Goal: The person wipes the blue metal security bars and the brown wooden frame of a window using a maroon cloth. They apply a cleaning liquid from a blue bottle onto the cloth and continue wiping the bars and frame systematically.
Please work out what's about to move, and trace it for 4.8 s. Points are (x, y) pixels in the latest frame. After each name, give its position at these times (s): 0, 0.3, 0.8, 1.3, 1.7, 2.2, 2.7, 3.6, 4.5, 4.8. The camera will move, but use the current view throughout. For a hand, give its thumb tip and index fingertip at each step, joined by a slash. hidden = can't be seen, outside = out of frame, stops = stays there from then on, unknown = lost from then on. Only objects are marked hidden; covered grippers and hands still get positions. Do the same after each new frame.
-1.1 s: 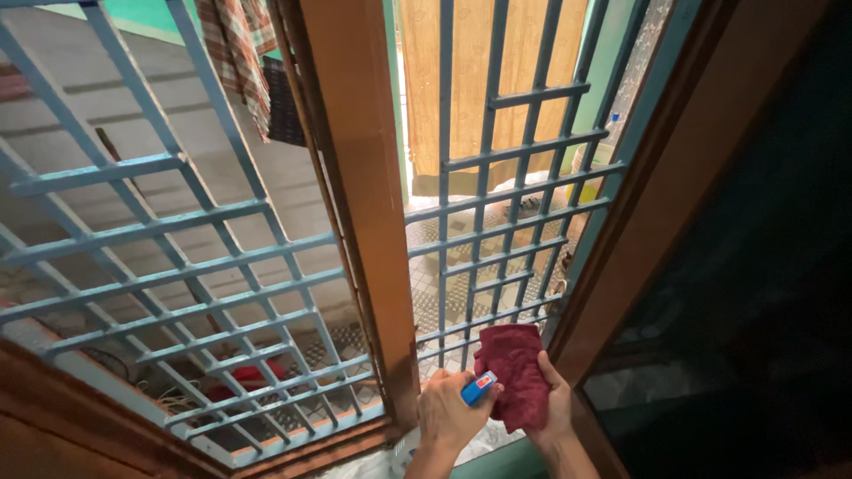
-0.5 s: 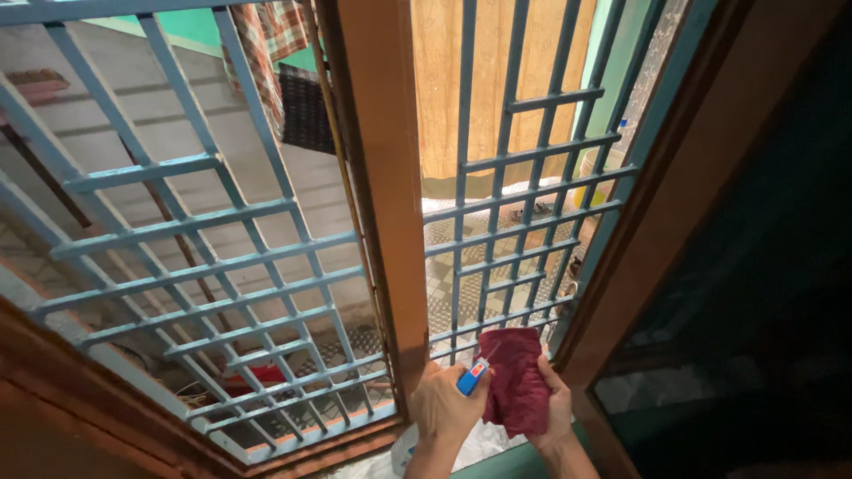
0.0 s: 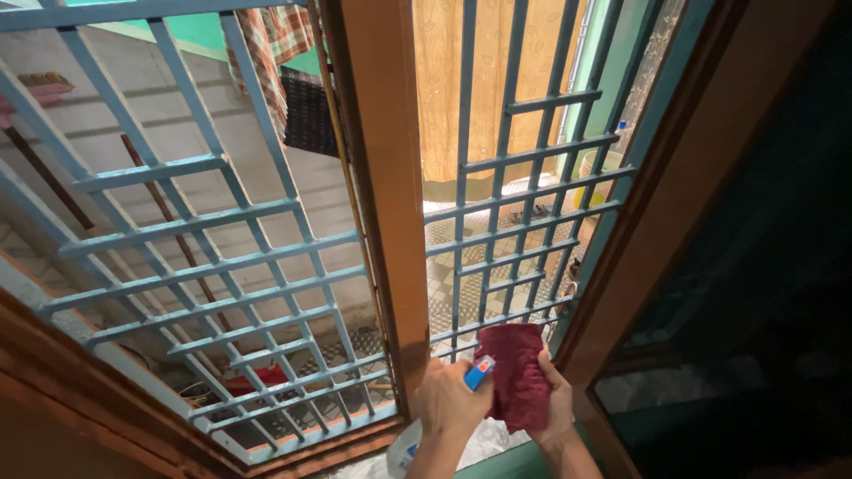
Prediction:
maroon cloth: (516, 375) (513, 368) (492, 371) (472, 411) (458, 422) (457, 377) outside outside outside outside
spray bottle with blue nozzle: (438, 416) (449, 419) (423, 444) (356, 454) (362, 450) hidden hidden hidden hidden hidden
left hand: (489, 374)/(473, 372) (502, 386)/(485, 388) (471, 407)/(459, 400) (378, 426)/(359, 422) (386, 429)/(368, 416) (365, 389)/(345, 362) outside unknown
right hand: (544, 351)/(517, 347) (541, 348)/(506, 345) (518, 347)/(480, 343) (495, 384)/(472, 380) (479, 390)/(448, 387) (485, 307)/(448, 304) outside outside outside outside

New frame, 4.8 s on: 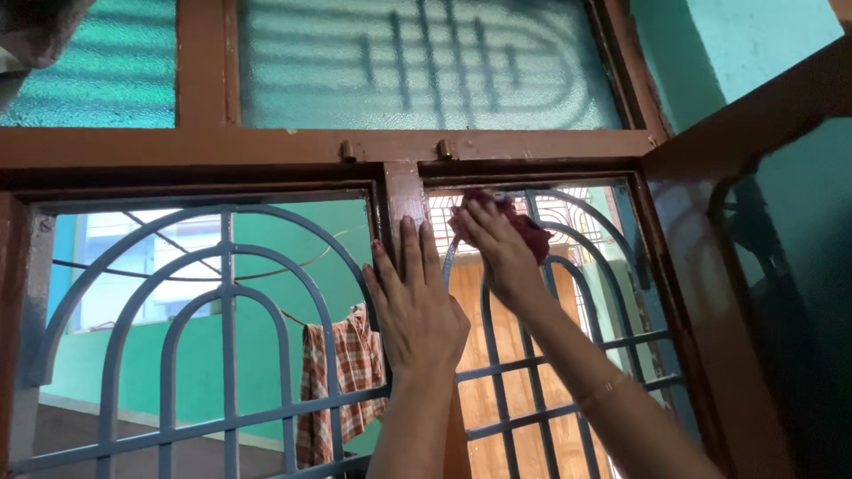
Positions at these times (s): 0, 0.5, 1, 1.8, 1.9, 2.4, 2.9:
maroon cloth: (503, 226) (521, 226) (483, 305) (457, 312) (444, 256) (443, 251) (427, 184)
left hand: (440, 292)/(420, 225) (442, 294)/(419, 220) (439, 292)/(419, 224) (431, 275)/(420, 224) (432, 275)/(419, 224) (426, 275)/(416, 226) (435, 274)/(416, 225)
right hand: (487, 246)/(461, 219) (510, 244)/(488, 230) (479, 328)/(456, 318) (465, 316)/(452, 281) (449, 251)/(440, 224) (444, 262)/(444, 227) (433, 195)/(430, 169)

